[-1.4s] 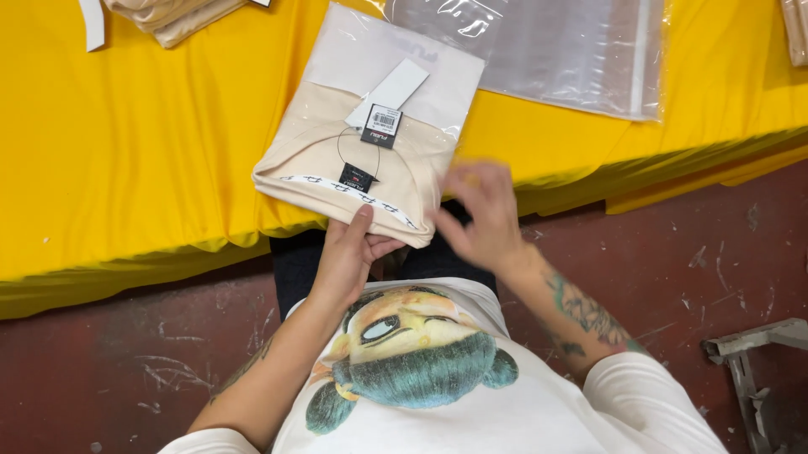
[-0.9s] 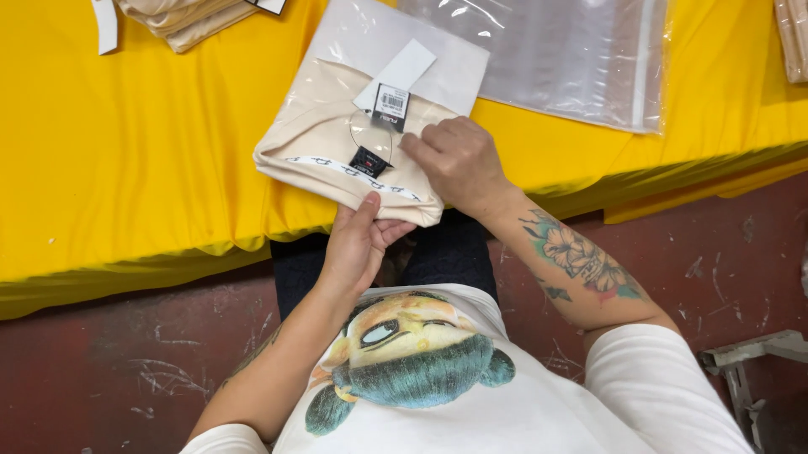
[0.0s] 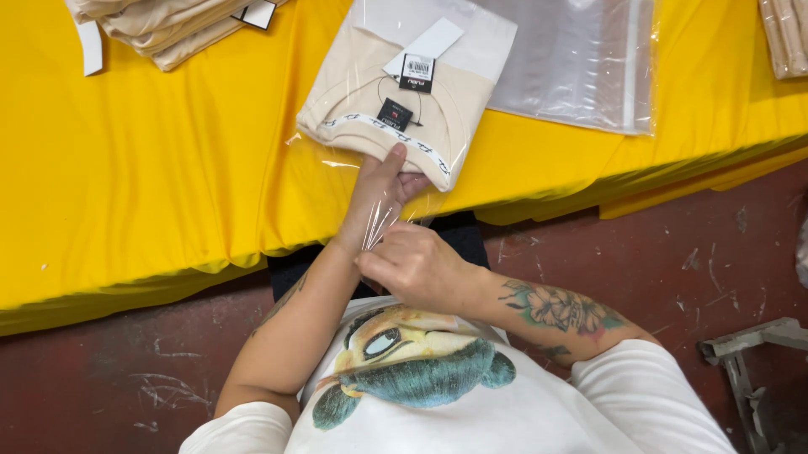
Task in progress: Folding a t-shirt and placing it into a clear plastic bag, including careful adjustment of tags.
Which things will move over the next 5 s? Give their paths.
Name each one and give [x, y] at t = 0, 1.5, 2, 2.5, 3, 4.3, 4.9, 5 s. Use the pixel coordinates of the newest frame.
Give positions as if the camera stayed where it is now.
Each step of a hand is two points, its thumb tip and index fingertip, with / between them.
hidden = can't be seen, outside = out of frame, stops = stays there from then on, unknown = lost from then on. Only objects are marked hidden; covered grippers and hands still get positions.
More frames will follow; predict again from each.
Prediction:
folded cream t-shirt with white paper: [408, 86] [392, 133] [418, 51] [391, 63] [380, 79] [381, 87] [377, 92] [384, 102]
clear plastic bag: [401, 111] [375, 158] [409, 95] [384, 106] [379, 119] [378, 119] [370, 127] [377, 136]
left hand: [401, 140]/[401, 131] [343, 178]/[377, 180] [460, 107]/[444, 29] [377, 149]/[356, 101] [351, 163]/[339, 141] [335, 173]/[323, 193] [286, 149]/[274, 163] [307, 126]/[307, 107]
right hand: [361, 263]/[361, 266] [316, 326]/[328, 317] [331, 343]/[333, 329] [394, 148]/[407, 101] [346, 87]/[335, 49] [363, 94]/[350, 65] [407, 229]/[403, 214] [395, 164]/[386, 140]

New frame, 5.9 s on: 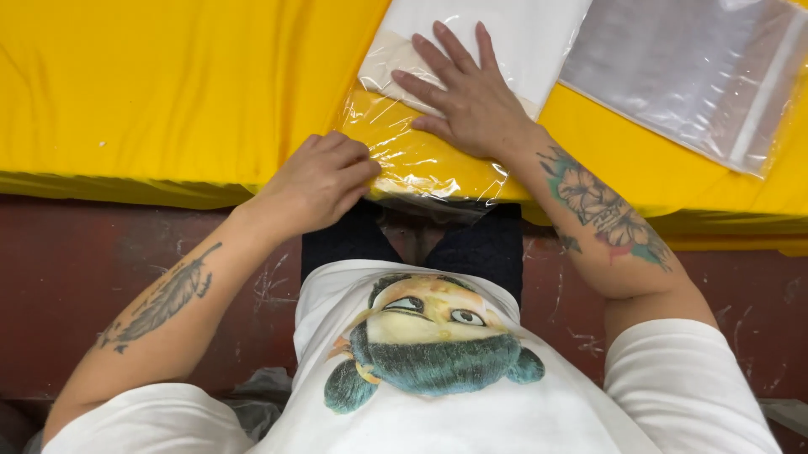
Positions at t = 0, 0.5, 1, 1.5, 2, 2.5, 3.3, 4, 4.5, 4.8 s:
folded cream t-shirt with white paper: [470, 53] [473, 55] [472, 60] [470, 59] [470, 60] [469, 61] [473, 62] [483, 53] [502, 32] [514, 53]
clear plastic bag: [454, 88] [460, 89] [459, 95] [457, 94] [455, 94] [454, 96] [458, 93] [466, 89] [485, 72] [502, 92]
thin adhesive backing strip: hidden hidden hidden hidden hidden [414, 197] [414, 215] [232, 233] hidden hidden
left hand: [366, 187]/[373, 174] [366, 173]/[376, 173] [385, 185]/[376, 189] [386, 182]/[383, 187] [391, 179]/[386, 183] [364, 217]/[372, 226] [357, 234]/[361, 242] [299, 174]/[314, 191] [320, 217]/[322, 227] [328, 178]/[331, 166]
right hand: [411, 122]/[392, 74] [411, 127]/[395, 73] [412, 126]/[396, 69] [411, 126]/[396, 68] [410, 127]/[396, 66] [412, 125]/[399, 66] [415, 124]/[401, 61] [533, 199]/[522, 132] [520, 181]/[504, 149] [555, 206]/[537, 175]

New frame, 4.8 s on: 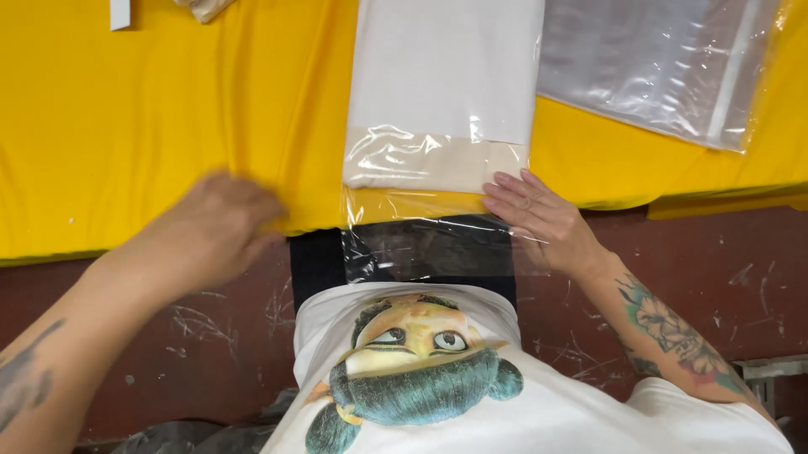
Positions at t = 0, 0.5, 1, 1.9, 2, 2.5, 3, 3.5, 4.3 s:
folded cream t-shirt with white paper: [442, 86] [457, 85] [441, 90] [434, 106] [433, 109] [426, 105] [420, 102] [422, 97] [431, 74]
clear plastic bag: [439, 124] [454, 119] [442, 122] [434, 137] [434, 140] [426, 112] [420, 104] [422, 99] [431, 75]
left hand: [280, 236]/[283, 222] [522, 48]/[530, 10] [284, 228]/[289, 223] [284, 248]/[353, 215] [360, 222]/[395, 208] [336, 171]/[346, 175] [332, 138]/[329, 149] [411, 202]/[409, 205] [419, 111]/[408, 61]
right hand: [510, 230]/[489, 200] [525, 229]/[504, 204] [524, 231]/[495, 202] [514, 221]/[490, 200] [517, 225]/[486, 201] [522, 152]/[509, 164] [518, 115]/[514, 137] [514, 104]/[522, 125] [525, 87]/[533, 82]

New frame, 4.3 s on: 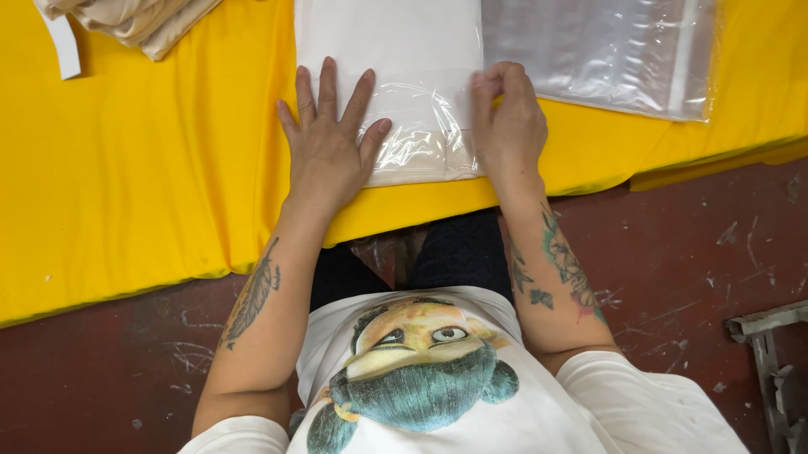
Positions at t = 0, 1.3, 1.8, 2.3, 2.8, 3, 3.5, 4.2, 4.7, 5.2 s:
folded cream t-shirt with white paper: [391, 82] [347, 150] [348, 145] outside outside outside [543, 148] outside outside outside
clear plastic bag: [391, 83] [347, 150] [348, 145] outside outside outside [543, 148] outside outside outside
stack of clear plastic bags: [593, 53] [593, 53] [593, 53] [593, 53] [593, 53] [557, 43] outside [548, 10] stops
left hand: [384, 120]/[367, 72] [281, 157]/[267, 116] [269, 189]/[234, 165] outside outside outside [392, 104]/[390, 83] outside [156, 195]/[138, 183] [187, 181]/[172, 164]

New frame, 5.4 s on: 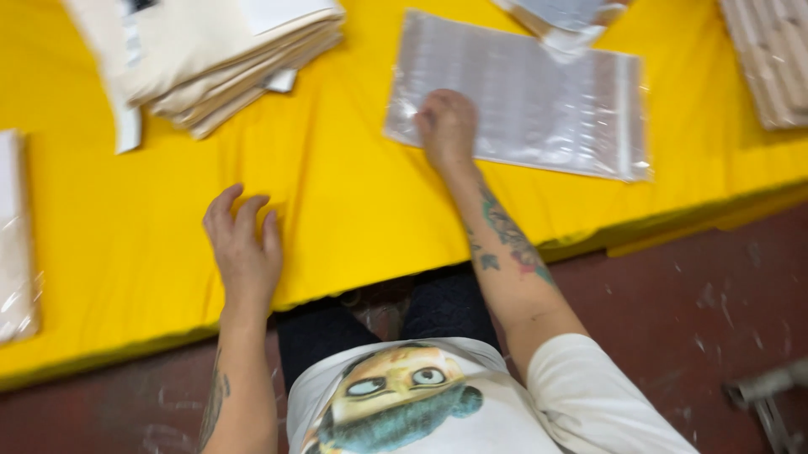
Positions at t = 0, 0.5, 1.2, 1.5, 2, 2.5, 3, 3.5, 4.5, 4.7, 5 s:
stack of clear plastic bags: [520, 96] [513, 96] [513, 114] [517, 106] [553, 103] [542, 96] stops
clear plastic bag: hidden [514, 96] [486, 116] [496, 108] [528, 114] [530, 102] [524, 96] [405, 90] [403, 195] [394, 182] [357, 249]
left hand: [267, 213]/[262, 201] [288, 210]/[286, 201] [381, 144]/[375, 139] [395, 140]/[394, 138] [439, 156]/[441, 152] [439, 112]/[406, 77] [438, 114]/[430, 95] [290, 75]/[320, 96] [275, 145]/[267, 132] [112, 46]/[83, 50] [129, 35]/[100, 38]
right hand: [415, 116]/[420, 114] [412, 110]/[409, 112] [407, 202]/[431, 148] [523, 162]/[540, 122] [570, 137]/[572, 113] [531, 7]/outside outside/[527, 0] [489, 164]/[472, 153] [334, 192]/[353, 143] [352, 141]/[372, 83] [361, 21]/[353, 12]

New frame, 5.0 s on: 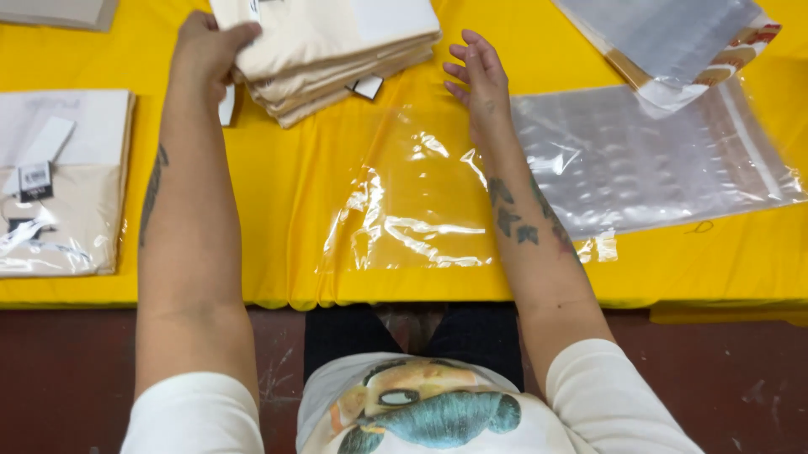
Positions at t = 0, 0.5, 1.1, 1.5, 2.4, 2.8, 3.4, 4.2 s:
folded cream t-shirt with white paper: [326, 28] [326, 21] [322, 48] [300, 202] [305, 202] [297, 209] [302, 206] [301, 203]
black and white hang tags: hidden hidden [327, 29] [305, 198] [222, 185] [155, 196] [315, 195] [318, 193]
left hand: [257, 24]/[232, 22] [253, 39]/[232, 30] [240, 96]/[214, 83] [227, 272]/[188, 257] [227, 195]/[227, 183] [166, 204]/[162, 207] [277, 218]/[260, 187] [333, 139]/[314, 119]
right hand: [470, 47]/[462, 36] [451, 22]/[443, 20] [442, 42]/[413, 26] [370, 209]/[343, 174] [382, 221]/[362, 137] [390, 223]/[353, 163] [379, 223]/[363, 156] [389, 204]/[372, 161]

